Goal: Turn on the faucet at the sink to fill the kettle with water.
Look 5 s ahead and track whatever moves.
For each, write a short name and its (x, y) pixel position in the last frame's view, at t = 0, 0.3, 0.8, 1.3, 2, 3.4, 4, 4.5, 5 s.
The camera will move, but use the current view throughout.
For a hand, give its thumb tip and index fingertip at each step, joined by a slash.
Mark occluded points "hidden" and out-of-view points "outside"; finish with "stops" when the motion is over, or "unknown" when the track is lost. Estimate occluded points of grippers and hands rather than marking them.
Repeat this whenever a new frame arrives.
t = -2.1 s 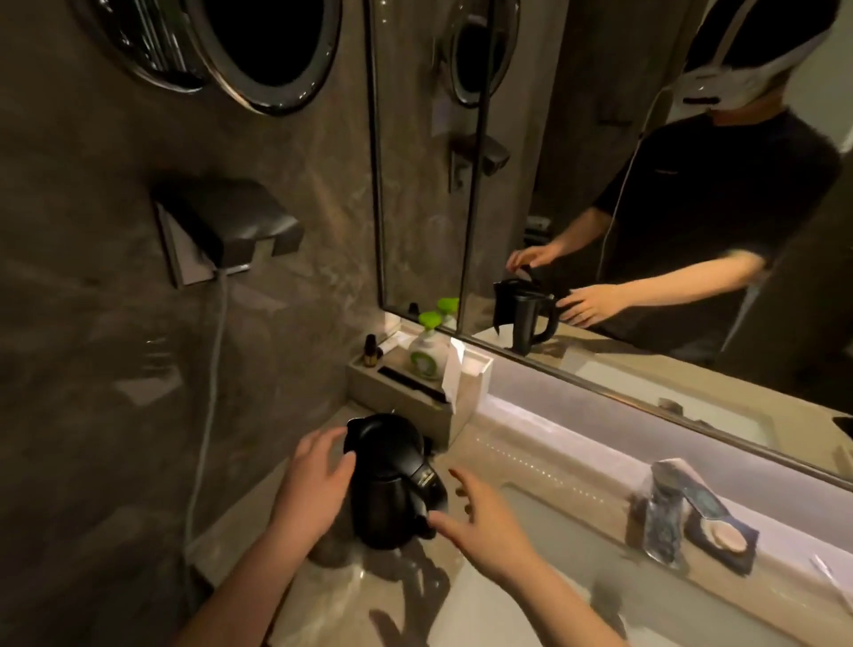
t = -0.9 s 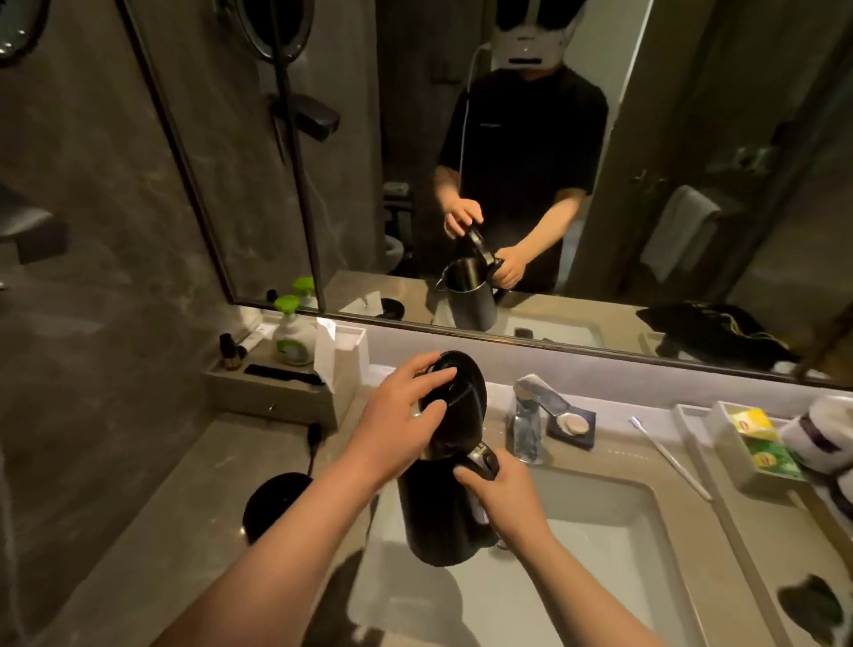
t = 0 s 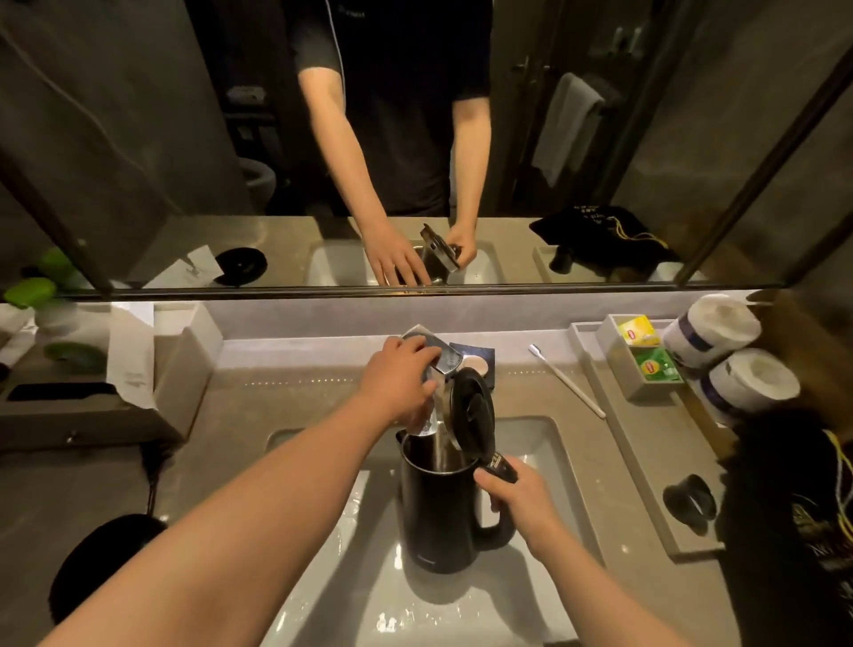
left hand: (438, 378)/(438, 347) (444, 368)/(442, 344) (442, 355)/(435, 354) (418, 358)/(435, 349) (413, 370)/(432, 345) (407, 370)/(426, 337) stops
right hand: (474, 477)/(487, 487) (472, 466)/(486, 479) (474, 459)/(484, 470) (469, 460)/(476, 467) (464, 465)/(470, 473) stops

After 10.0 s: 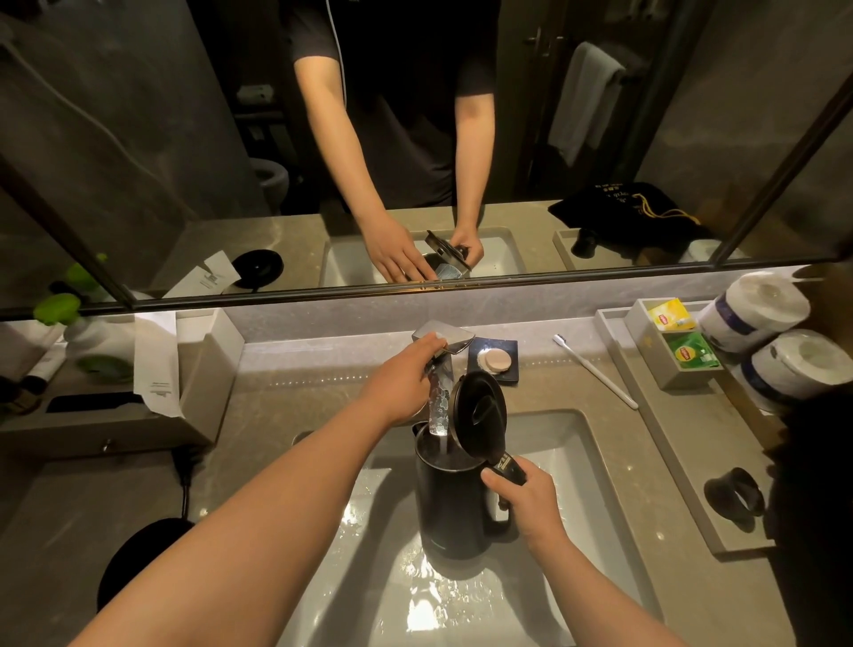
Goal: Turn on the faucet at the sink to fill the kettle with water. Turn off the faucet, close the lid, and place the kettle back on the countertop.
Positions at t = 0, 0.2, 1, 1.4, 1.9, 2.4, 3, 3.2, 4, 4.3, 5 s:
black electric kettle: (456, 492) (455, 491) (454, 491) (453, 491) (453, 492) (456, 495) (507, 522) (518, 513) (419, 508) (286, 534) (49, 600)
left hand: (426, 377)/(442, 334) (425, 377)/(442, 336) (426, 376)/(442, 335) (424, 371)/(442, 334) (423, 373)/(449, 337) (419, 379)/(456, 353) (475, 430)/(483, 396) (465, 436)/(473, 410) (342, 432)/(350, 407) (189, 485)/(213, 458) outside
right hand: (480, 473)/(487, 473) (481, 474)/(488, 476) (482, 476)/(490, 478) (482, 475)/(490, 475) (481, 478)/(488, 477) (485, 480)/(491, 480) (536, 516)/(548, 520) (569, 506)/(569, 501) (487, 500)/(488, 481) (337, 503)/(351, 485) (124, 544)/(121, 518)

